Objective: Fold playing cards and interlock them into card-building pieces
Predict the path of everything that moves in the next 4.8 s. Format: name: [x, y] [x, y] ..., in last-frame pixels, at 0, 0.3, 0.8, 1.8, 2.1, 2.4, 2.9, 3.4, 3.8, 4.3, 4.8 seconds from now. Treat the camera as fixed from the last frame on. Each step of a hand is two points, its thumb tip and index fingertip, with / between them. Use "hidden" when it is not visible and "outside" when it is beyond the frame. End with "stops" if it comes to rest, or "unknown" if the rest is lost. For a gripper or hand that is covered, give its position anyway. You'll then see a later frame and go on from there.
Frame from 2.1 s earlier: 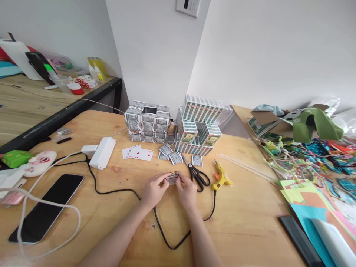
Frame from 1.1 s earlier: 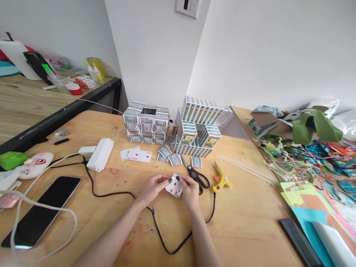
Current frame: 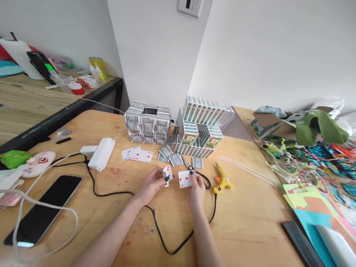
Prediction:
interlocked folded card piece: [185, 179] [175, 183] [171, 181] [172, 183] [172, 184] [174, 187] [174, 184] [174, 185] [172, 177] stops
left hand: [168, 179]/[165, 176] [172, 188]/[168, 185] [169, 188]/[170, 187] [168, 192]/[168, 192] [170, 192]/[172, 189] [171, 195]/[176, 191] [168, 178]/[167, 174] [172, 192]/[175, 178] [169, 183]/[170, 168] [168, 184]/[172, 169] [168, 186]/[173, 171]
right hand: [192, 174]/[192, 177] [182, 176]/[184, 180] [177, 180]/[173, 171] [174, 182]/[174, 174] [174, 184]/[174, 177] [172, 188]/[174, 172] [168, 190]/[181, 168] [167, 192]/[176, 171] [173, 186]/[175, 172] [177, 179]/[173, 177] [178, 180]/[175, 186]

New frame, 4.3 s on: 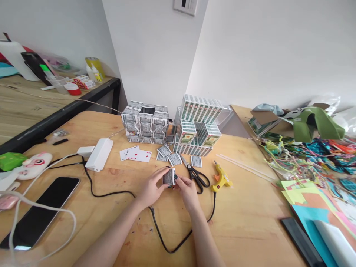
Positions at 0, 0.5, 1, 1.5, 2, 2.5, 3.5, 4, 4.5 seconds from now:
left hand: [166, 184]/[170, 169] [167, 186]/[171, 170] [168, 187]/[173, 171] [168, 186]/[173, 171] [168, 188]/[173, 173] [168, 188]/[174, 173] [167, 185]/[170, 172] [165, 177]/[166, 178] [169, 181]/[166, 186]
right hand: [176, 178]/[172, 176] [176, 179]/[173, 185] [177, 179]/[173, 183] [178, 180]/[173, 179] [178, 180]/[172, 181] [177, 179]/[171, 180] [171, 183]/[167, 178] [172, 180]/[170, 180] [177, 175]/[171, 190]

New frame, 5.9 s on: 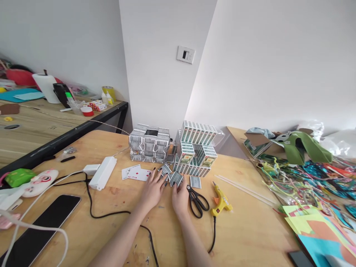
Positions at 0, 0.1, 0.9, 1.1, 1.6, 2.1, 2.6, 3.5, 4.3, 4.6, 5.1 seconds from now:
interlocked folded card piece: [176, 179] [176, 180] [173, 181] [171, 185] [172, 187] [169, 191] hidden hidden hidden hidden hidden
ace of diamonds card: [144, 175] [144, 175] [144, 175] [144, 175] [151, 174] [150, 174] [166, 185] [171, 183] [169, 185] [167, 186] [167, 182]
red-suit playing card: [135, 173] [135, 173] [135, 173] [135, 173] [135, 173] [135, 173] [135, 173] [149, 172] [165, 183] [162, 184] [161, 182]
interlocked folded card piece: [164, 179] [163, 179] [160, 182] [161, 182] [159, 186] [159, 186] [159, 186] [159, 186] hidden hidden hidden
left hand: [163, 184]/[168, 175] [163, 185]/[166, 176] [162, 187]/[164, 177] [162, 186]/[165, 175] [152, 179]/[148, 168] [150, 176]/[151, 168] [158, 184]/[160, 176] [152, 176]/[147, 166] [167, 194]/[166, 175] [163, 182]/[162, 181] [163, 180]/[163, 182]
right hand: [177, 184]/[183, 175] [177, 184]/[184, 175] [176, 184]/[176, 180] [176, 185]/[173, 190] [179, 183]/[180, 187] [171, 187]/[170, 193] [166, 188]/[166, 195] [173, 182]/[171, 189] [174, 183]/[173, 183] stops

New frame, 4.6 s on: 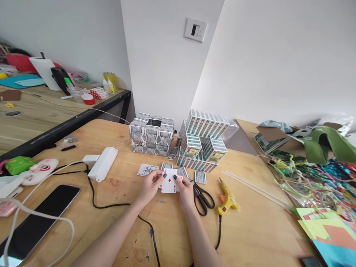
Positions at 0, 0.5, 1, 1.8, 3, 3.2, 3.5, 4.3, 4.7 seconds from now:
red-suit playing card: [164, 180] [163, 177] [162, 176] [162, 177] [162, 178] [161, 179] [161, 179] [173, 180] [173, 179]

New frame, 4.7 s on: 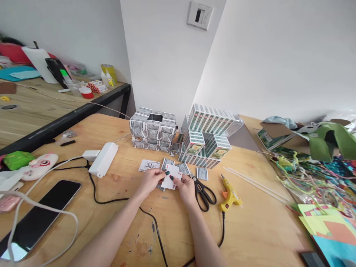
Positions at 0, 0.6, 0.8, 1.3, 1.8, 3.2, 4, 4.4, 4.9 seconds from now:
ace of diamonds card: [170, 177] [172, 177] [175, 173] [176, 174] [177, 179] [170, 186] [170, 186] [168, 187] [168, 191]
red-suit playing card: [176, 177] [177, 175] [180, 173] [181, 173] [180, 186] [167, 190] [167, 192] [164, 194] [164, 199]
left hand: [169, 173]/[168, 177] [167, 171]/[164, 179] [170, 174]/[165, 182] [172, 177]/[169, 185] [173, 181]/[169, 188] [169, 177]/[171, 178] [169, 176]/[167, 182] [165, 174]/[165, 180] [168, 177]/[166, 185]
right hand: [173, 178]/[172, 176] [173, 177]/[171, 177] [177, 175]/[175, 176] [178, 175]/[177, 176] [182, 174]/[180, 174] [175, 179]/[175, 179] [174, 177]/[175, 179] [172, 180]/[171, 181] [171, 182]/[170, 184]

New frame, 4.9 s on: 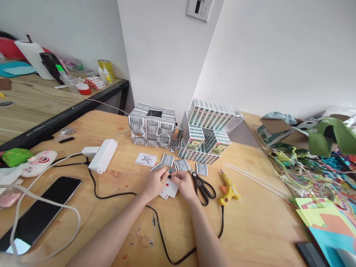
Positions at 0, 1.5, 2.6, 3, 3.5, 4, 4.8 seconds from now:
ace of diamonds card: [169, 186] [169, 183] [166, 182] [166, 179] [166, 180] [170, 171] [165, 171]
red-suit playing card: [165, 194] [168, 190] [162, 189] [162, 187] [163, 187] [173, 179] [164, 177]
left hand: [168, 173]/[166, 180] [167, 169]/[164, 178] [165, 169]/[164, 175] [164, 166]/[163, 173] [164, 167]/[161, 175] [167, 169]/[165, 174] [163, 165]/[160, 171]
right hand: [171, 177]/[170, 179] [177, 172]/[176, 177] [173, 176]/[171, 177] [171, 172]/[174, 177] [169, 174]/[169, 175] [177, 168]/[177, 169] [172, 172]/[173, 173]

